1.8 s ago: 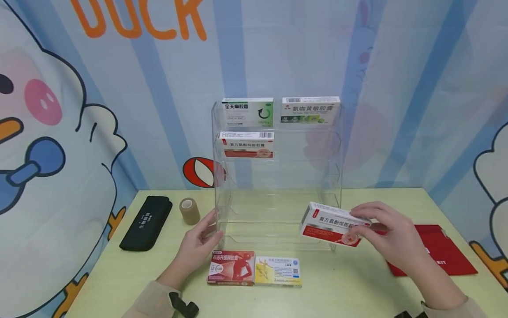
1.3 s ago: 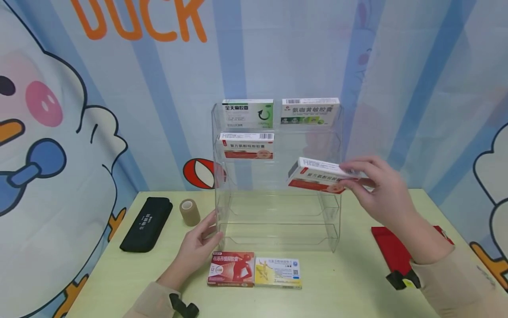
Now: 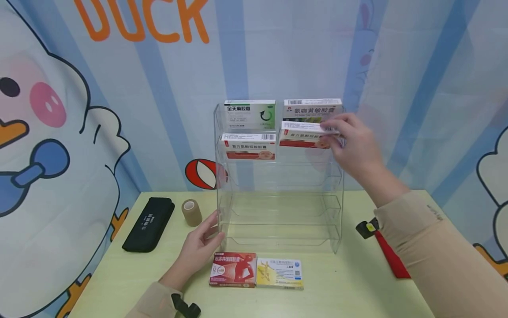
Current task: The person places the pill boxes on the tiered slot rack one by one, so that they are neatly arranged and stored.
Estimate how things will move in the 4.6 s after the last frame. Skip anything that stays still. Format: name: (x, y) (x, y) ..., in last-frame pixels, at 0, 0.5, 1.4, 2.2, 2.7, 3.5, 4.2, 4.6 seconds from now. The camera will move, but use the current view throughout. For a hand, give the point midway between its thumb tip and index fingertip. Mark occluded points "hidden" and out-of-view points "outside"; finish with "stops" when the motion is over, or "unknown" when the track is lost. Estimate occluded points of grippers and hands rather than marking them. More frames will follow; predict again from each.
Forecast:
white and red pill box: (307, 135) (307, 144) stops
right hand: (316, 135) (315, 139) (313, 142) (310, 160) (295, 198) (283, 236) (280, 250) (280, 254)

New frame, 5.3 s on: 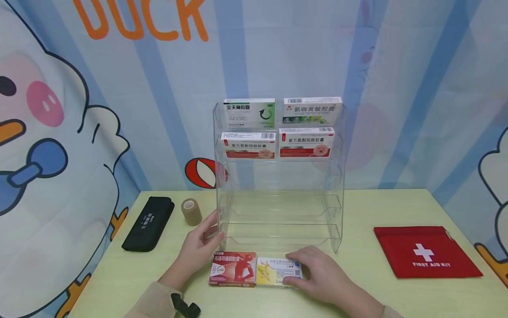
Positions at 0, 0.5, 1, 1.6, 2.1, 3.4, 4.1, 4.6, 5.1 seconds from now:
white and yellow pill box: (279, 272) (279, 273) (279, 274) (280, 267) (281, 250) (258, 173) (250, 175) (247, 180) (247, 180)
right hand: (281, 260) (281, 261) (280, 261) (284, 252) (288, 241) (269, 172) (259, 172) (255, 176) (255, 176)

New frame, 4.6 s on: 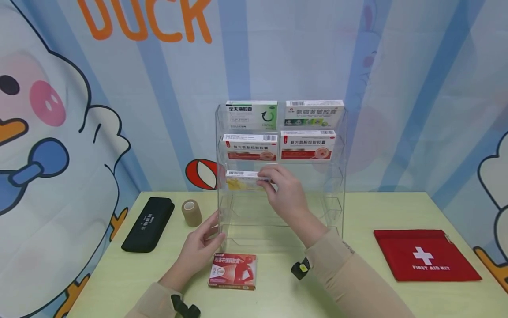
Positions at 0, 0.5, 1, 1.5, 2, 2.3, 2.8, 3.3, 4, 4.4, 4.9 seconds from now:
right hand: (257, 177) (257, 177) (262, 180) (255, 207) (247, 236) (246, 244) (245, 254) (248, 257) (248, 258) (249, 257) (252, 256)

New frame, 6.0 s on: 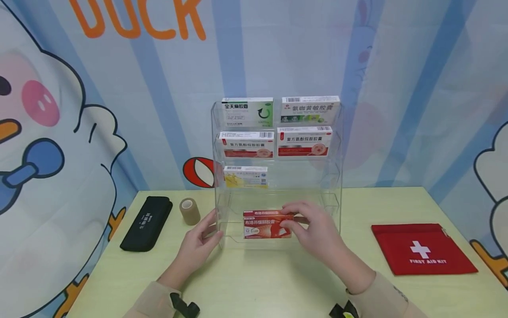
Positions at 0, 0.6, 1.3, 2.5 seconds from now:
red pill box: (268, 224) (295, 178) (307, 168) (305, 175)
right hand: (279, 215) (309, 176) (316, 164) (312, 171)

